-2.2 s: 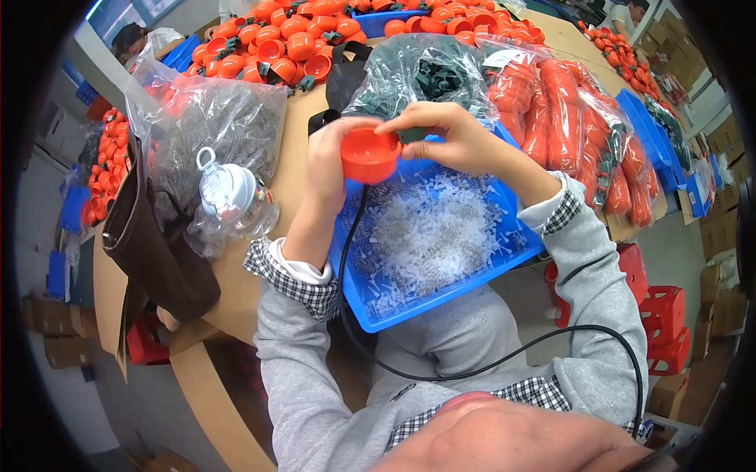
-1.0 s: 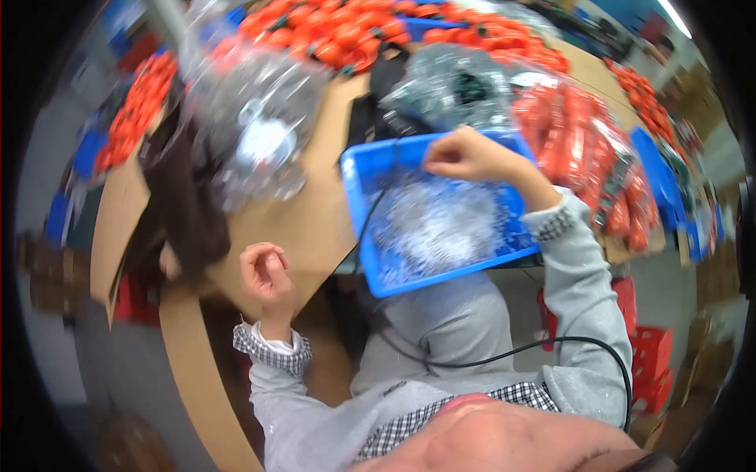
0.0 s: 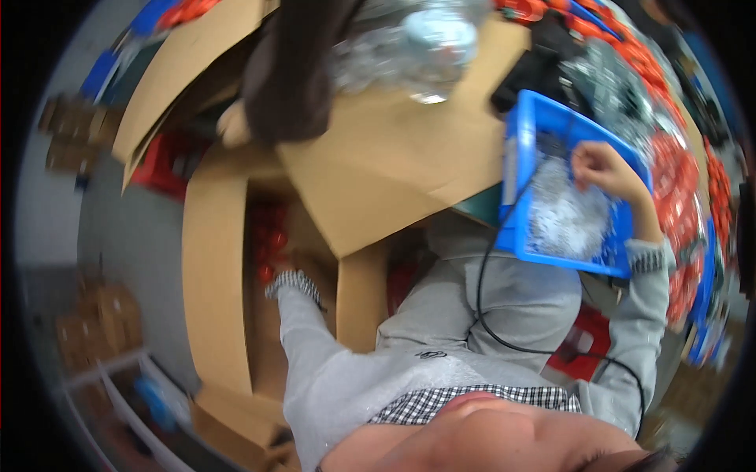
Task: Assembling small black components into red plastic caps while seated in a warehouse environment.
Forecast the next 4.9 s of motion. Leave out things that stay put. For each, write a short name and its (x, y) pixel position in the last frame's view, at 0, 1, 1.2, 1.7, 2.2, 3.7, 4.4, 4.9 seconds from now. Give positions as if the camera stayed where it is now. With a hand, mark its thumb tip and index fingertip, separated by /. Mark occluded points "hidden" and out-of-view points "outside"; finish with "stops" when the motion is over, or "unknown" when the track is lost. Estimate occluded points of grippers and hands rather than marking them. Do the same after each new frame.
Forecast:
red plastic cup: hidden hidden (292, 277) (522, 175) (587, 122) (586, 126) (583, 130) (578, 119)
small white plastic pin: hidden hidden hidden (618, 142) (620, 117) hidden hidden hidden
left hand: (294, 237)/(280, 235) (290, 241)/(299, 237) (279, 263)/(295, 257) (540, 128)/(543, 142) (603, 94)/(603, 108) (613, 111)/(606, 105) (607, 112)/(604, 114) (587, 87)/(592, 87)
right hand: (576, 173)/(578, 169) (575, 156)/(571, 150) (578, 155)/(574, 149) (628, 151)/(618, 142) (626, 122)/(620, 119) (595, 153)/(591, 149) (580, 171)/(575, 161) (622, 145)/(613, 133)

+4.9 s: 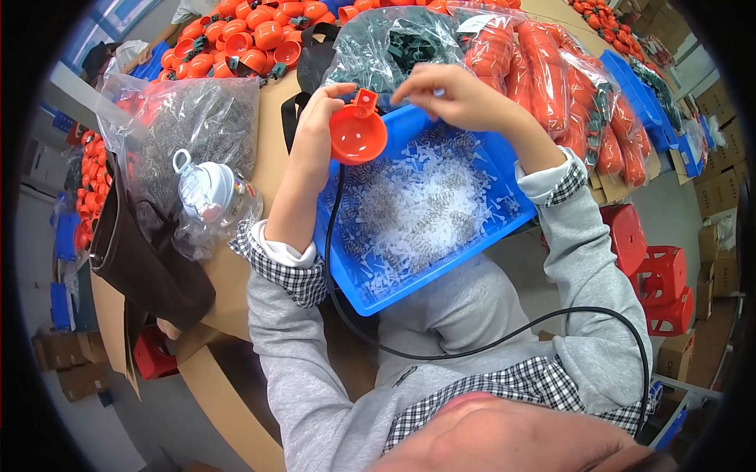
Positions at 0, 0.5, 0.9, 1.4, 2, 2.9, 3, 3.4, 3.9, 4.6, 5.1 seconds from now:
red plastic cup: (357, 132) (373, 138) (365, 128) (364, 132) (363, 133) (360, 134) (361, 135) (353, 131) (351, 132) (344, 130) (328, 115)
dark green plastic clip: hidden hidden hidden (406, 52) (414, 61) (402, 74) (400, 75) (394, 81) (383, 95) (388, 109) (362, 107)
left hand: (335, 102)/(351, 87) (359, 101)/(377, 96) (347, 94)/(373, 91) (349, 97)/(382, 100) (347, 97)/(380, 102) (347, 96)/(379, 100) (346, 95)/(378, 100) (334, 96)/(366, 102) (330, 97)/(360, 100) (319, 93)/(350, 99) (333, 96)/(324, 97)
right hand: (418, 105)/(400, 105) (392, 105)/(393, 96) (411, 59)/(401, 54) (403, 71)/(392, 51) (417, 77)/(391, 62) (412, 80)/(397, 68) (410, 84)/(394, 67) (404, 91)/(374, 56) (399, 103)/(366, 84) (389, 128)/(358, 105) (369, 116)/(348, 97)

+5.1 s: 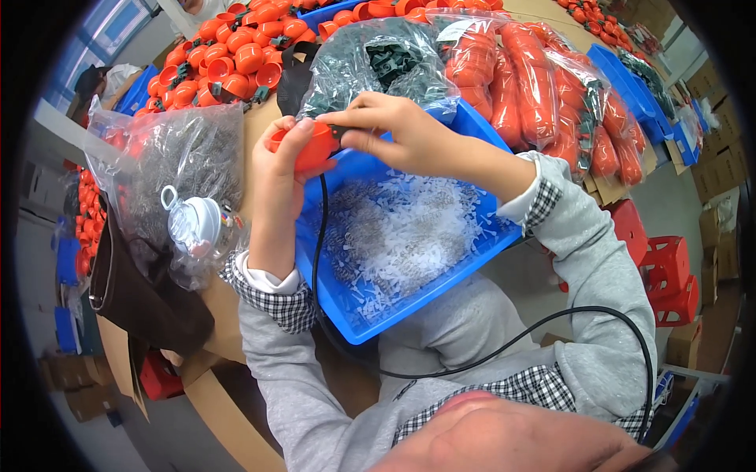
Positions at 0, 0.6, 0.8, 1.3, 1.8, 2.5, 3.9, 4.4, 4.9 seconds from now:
red plastic cup: hidden hidden hidden hidden hidden hidden (228, 393) (344, 155) (350, 155)
small white plastic pin: hidden hidden hidden hidden hidden hidden (345, 164) (366, 120) hidden
left hand: (310, 124)/(303, 124) (254, 269)/(255, 274) (263, 372)/(271, 369) (347, 392)/(339, 401) (342, 394)/(340, 401) (301, 321)/(302, 322) (206, 399)/(207, 344) (315, 112)/(350, 115) (321, 118)/(353, 117)
right hand: (348, 143)/(325, 125) (376, 173)/(368, 175) (397, 199)/(388, 190) (401, 185)/(397, 179) (392, 171)/(385, 167) (382, 186)/(377, 182) (353, 162)/(346, 161) (376, 113)/(370, 113) (372, 120)/(369, 118)

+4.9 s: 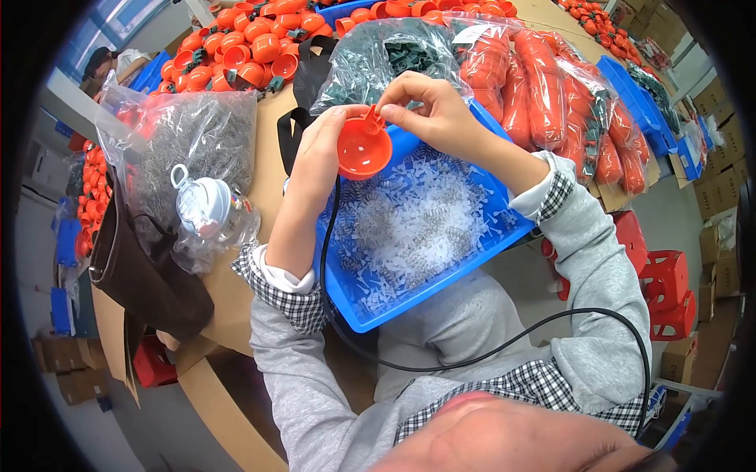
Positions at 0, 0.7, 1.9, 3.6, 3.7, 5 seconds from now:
red plastic cup: (363, 146) (369, 156) (373, 186) (364, 172) (364, 172) (362, 165)
small metal spring: hidden (386, 113) (375, 136) hidden hidden hidden
left hand: (337, 108)/(367, 110) (351, 117)/(378, 116) (375, 142)/(389, 154) (350, 124)/(376, 141) (350, 124)/(377, 141) (342, 120)/(369, 126)
right hand: (387, 113)/(384, 111) (385, 120)/(383, 114) (384, 136)/(375, 135) (392, 144)/(386, 136) (391, 138)/(385, 130) (389, 135)/(374, 126)

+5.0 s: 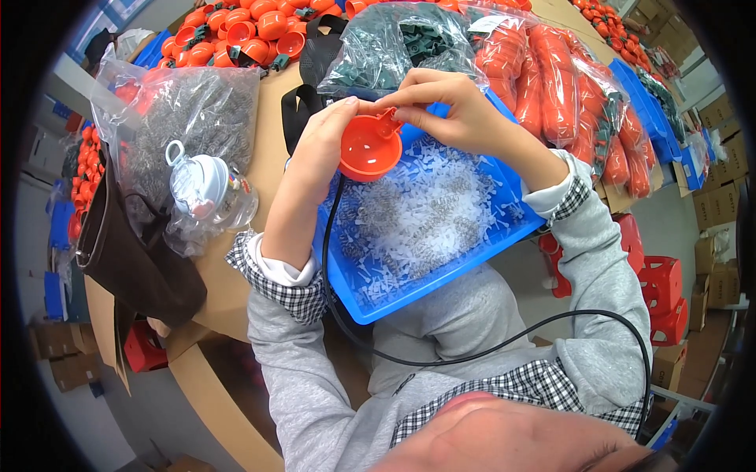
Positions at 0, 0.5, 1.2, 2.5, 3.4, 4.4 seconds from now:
right hand: (400, 116)/(385, 106) (409, 72)/(392, 55) (399, 91)/(394, 63) (414, 93)/(410, 78) (416, 100)/(404, 78) (424, 19)/(399, 20)

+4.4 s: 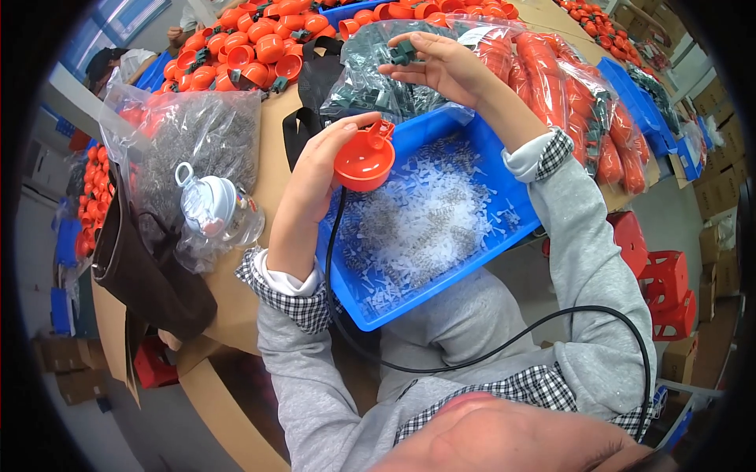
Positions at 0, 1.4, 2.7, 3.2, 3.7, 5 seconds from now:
red plastic cup: (364, 158) (353, 158) (353, 163) (351, 148) (332, 143) hidden
dark green plastic clip: (403, 53) (380, 114) (377, 125) (387, 117) (372, 126) hidden
left hand: (351, 123)/(375, 118) (330, 116)/(364, 125) (333, 126)/(358, 127) (335, 124)/(349, 119) (345, 121)/(325, 130) (297, 401)/(292, 406)
right hand: (411, 39)/(388, 41) (392, 132)/(365, 107) (386, 144)/(359, 125) (382, 144)/(357, 121) (370, 141)/(350, 122) (407, 182)/(408, 178)

